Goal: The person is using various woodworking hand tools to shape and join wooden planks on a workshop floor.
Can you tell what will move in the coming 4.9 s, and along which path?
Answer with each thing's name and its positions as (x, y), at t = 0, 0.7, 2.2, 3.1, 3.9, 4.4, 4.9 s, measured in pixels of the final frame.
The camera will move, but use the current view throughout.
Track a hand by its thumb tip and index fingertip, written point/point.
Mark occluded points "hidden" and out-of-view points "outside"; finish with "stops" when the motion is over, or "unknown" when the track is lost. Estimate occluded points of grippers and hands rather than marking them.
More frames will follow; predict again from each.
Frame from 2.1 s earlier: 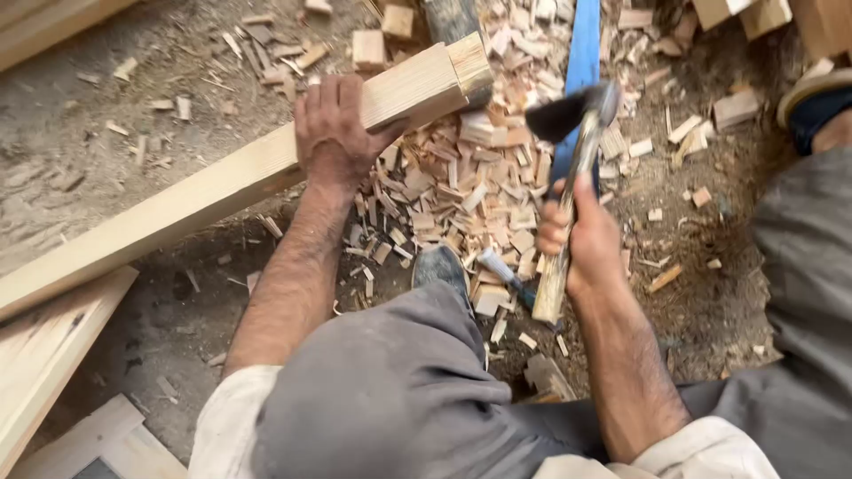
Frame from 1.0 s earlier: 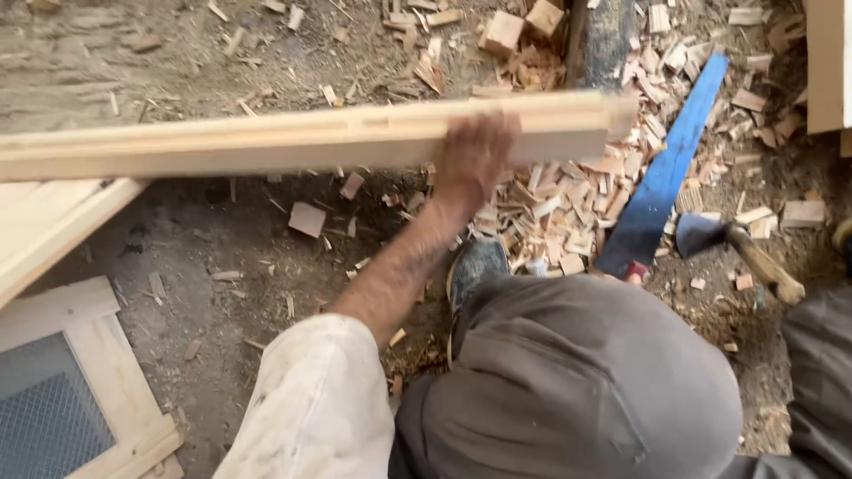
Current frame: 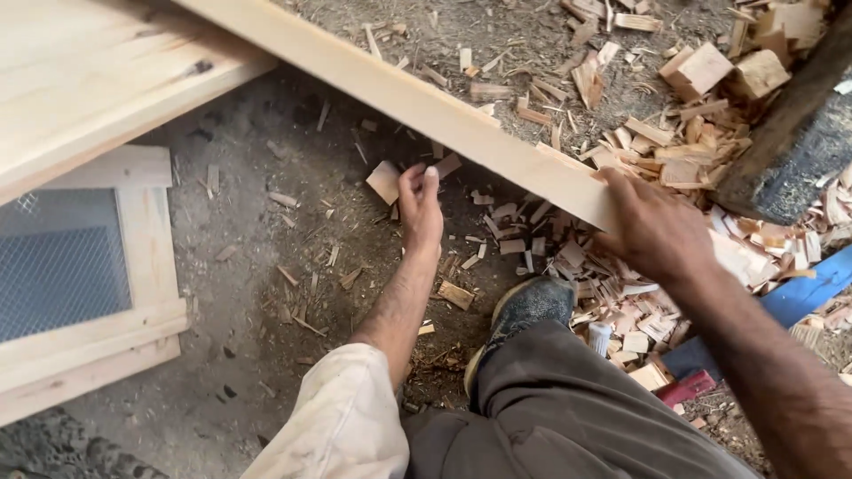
grooved wooden plank with tenon: (419, 106) (468, 195) outside outside stops
left hand: (430, 171)/(422, 168) (372, 166)/(406, 165) outside outside outside unknown
right hand: (596, 240)/(606, 174) (692, 375)/(681, 335) outside outside outside outside outside

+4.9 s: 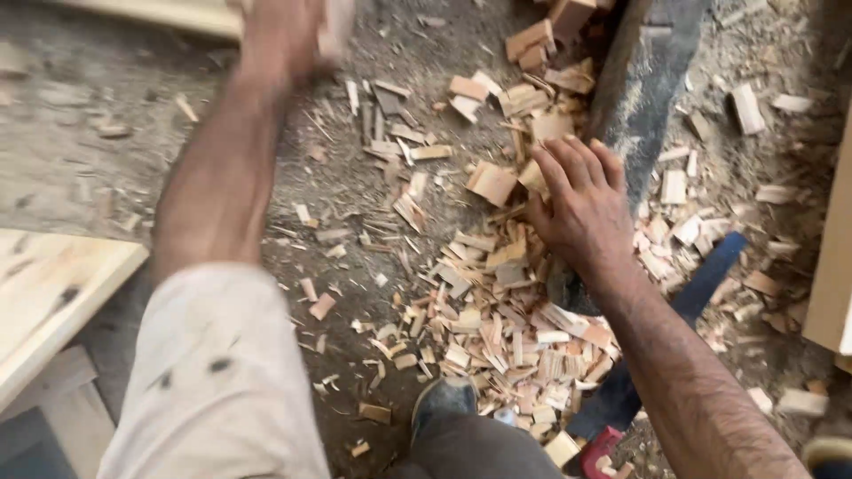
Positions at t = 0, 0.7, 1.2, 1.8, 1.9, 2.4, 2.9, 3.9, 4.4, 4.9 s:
long rebated wooden plank with knots: (153, 13) (126, 113) (159, 122) (223, 220) (236, 226) (421, 397) (528, 370) (546, 190) (552, 228) (497, 207)
left hand: (316, 88)/(308, 26) (263, 176)/(240, 155) (188, 154)/(218, 158) (324, 321)/(350, 293) (340, 328)/(362, 301) (579, 436)/(604, 430) (586, 448)/(575, 419) (562, 201)/(541, 138) (512, 130)/(462, 146) (482, 148)/(434, 188)
right hand: (531, 197)/(536, 149) (516, 218)/(520, 174) (507, 223)/(515, 181) (508, 238)/(524, 196) (521, 249)/(534, 213) (653, 424)/(669, 435) outside outside/(751, 474) outside unknown

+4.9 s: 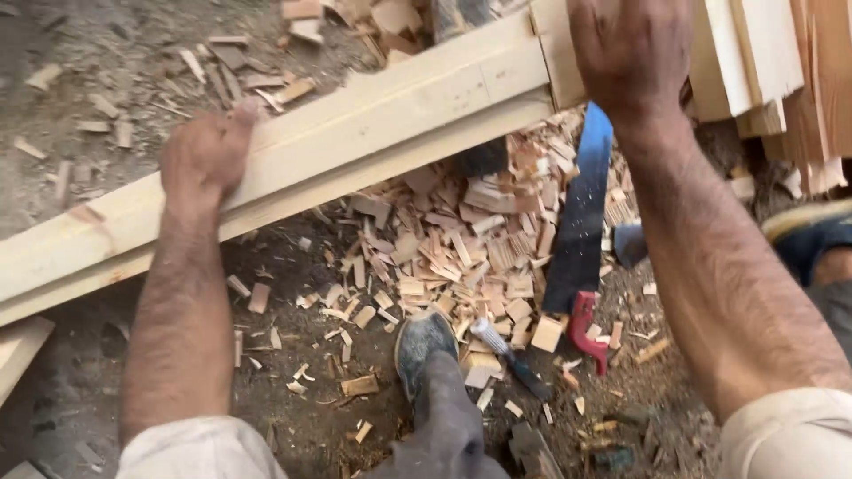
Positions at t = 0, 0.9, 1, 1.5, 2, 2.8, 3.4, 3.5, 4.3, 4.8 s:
long rebated wooden plank with knots: (319, 149) (288, 163) (282, 159) (288, 170) (287, 177) (274, 177) (272, 169) (274, 165) (268, 170) (267, 170)
blue hand saw with red handle: (580, 233) (590, 210) (618, 231) (578, 163) (514, 145) (496, 163) (518, 208) (531, 229) (462, 65) (461, 84)
left hand: (246, 90)/(225, 148) (455, 59)/(416, 37) (455, 62)/(417, 44) (468, 85)/(421, 59) (455, 76)/(403, 45) (457, 78)/(405, 50) (455, 68)/(407, 46) (457, 70)/(412, 50) (451, 65)/(407, 47) (448, 62)/(404, 43)

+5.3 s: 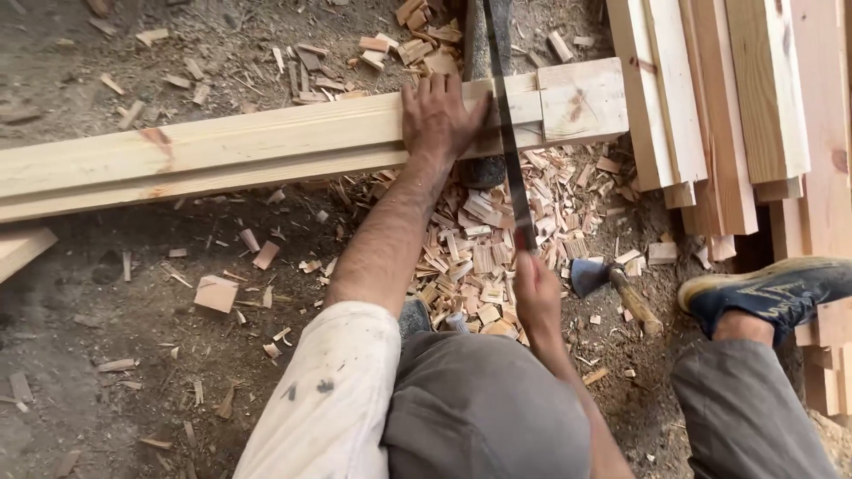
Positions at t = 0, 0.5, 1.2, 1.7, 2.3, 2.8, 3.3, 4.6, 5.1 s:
long rebated wooden plank with knots: (306, 141) (326, 121) (355, 132) (351, 133) (348, 131) (339, 138) (341, 139) (345, 145) (329, 146)
adze with wooden handle: (626, 290) (626, 290) (644, 306) (655, 258) (588, 166) (578, 185) (581, 235) (609, 168) (615, 167)
blue hand saw with red handle: (510, 146) (529, 274) (550, 269) stops
left hand: (486, 90)/(450, 81) (495, 80)/(456, 50) (474, 70)/(432, 99) (475, 140)/(438, 82) (466, 151)/(427, 87) (468, 150)/(430, 87) (463, 154)/(425, 84) (459, 154)/(423, 89) (461, 157)/(425, 79)
right hand: (527, 267)/(519, 292) (543, 363)/(545, 363) (647, 281)/(619, 282) (648, 269)/(620, 269) (588, 202)/(562, 218) (579, 207)/(558, 230) (574, 269)/(553, 289) (601, 194)/(573, 219) (593, 196)/(571, 211)

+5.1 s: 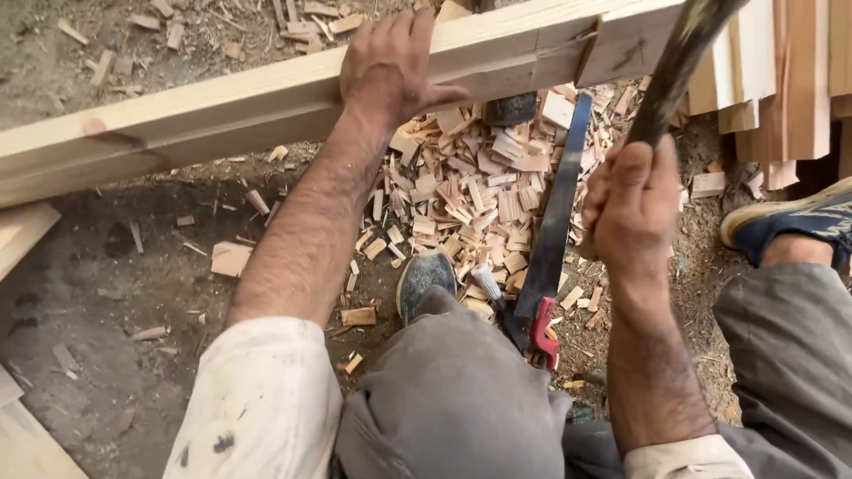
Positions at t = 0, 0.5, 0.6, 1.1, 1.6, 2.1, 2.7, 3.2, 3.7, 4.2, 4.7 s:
long rebated wooden plank with knots: (319, 98) (317, 90) (318, 90) (338, 79) (336, 76) (331, 79) (334, 72) (337, 82) stops
adze with wooden handle: (659, 106) (667, 132) (656, 128) (592, 138) (561, 134) (580, 158) (586, 142) (652, 129) (570, 121) (626, 104) (597, 121)
left hand: (472, 98)/(424, 3) (464, 98)/(417, 19) (466, 99)/(418, 20) (464, 90)/(412, 20) (463, 92)/(410, 25) (458, 83)/(407, 19) (454, 86)/(398, 20) (474, 77)/(418, 11) (474, 71)/outside (480, 75)/outside (484, 74)/outside
right hand: (628, 145)/(601, 162) (635, 169)/(597, 178) (616, 170)/(578, 177) (565, 162)/(533, 174) (554, 168)/(526, 180) (557, 176)/(529, 187) (558, 170)/(529, 183) (633, 177)/(626, 194) (611, 153)/(649, 149) (633, 145)/(672, 151) (632, 163)/(674, 161)

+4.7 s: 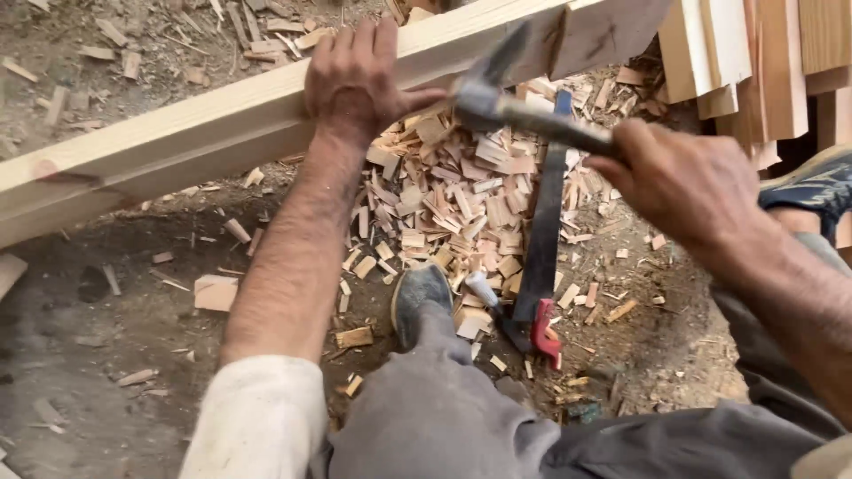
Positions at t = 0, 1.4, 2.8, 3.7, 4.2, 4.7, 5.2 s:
adze with wooden handle: (559, 128) (564, 165) (553, 163) (555, 156) (549, 155) (539, 147) (538, 152)
left hand: (445, 90)/(378, 13) (436, 94)/(370, 26) (427, 95)/(364, 34) (422, 95)/(359, 34) (415, 96)/(357, 28) (421, 97)/(359, 11) (416, 98)/(359, 14)
right hand: (596, 165)/(636, 160) (586, 199)/(614, 208) (547, 175)/(512, 192) (540, 174)/(504, 189) (537, 172)/(501, 190) (520, 169)/(483, 181) (540, 161)/(503, 180)

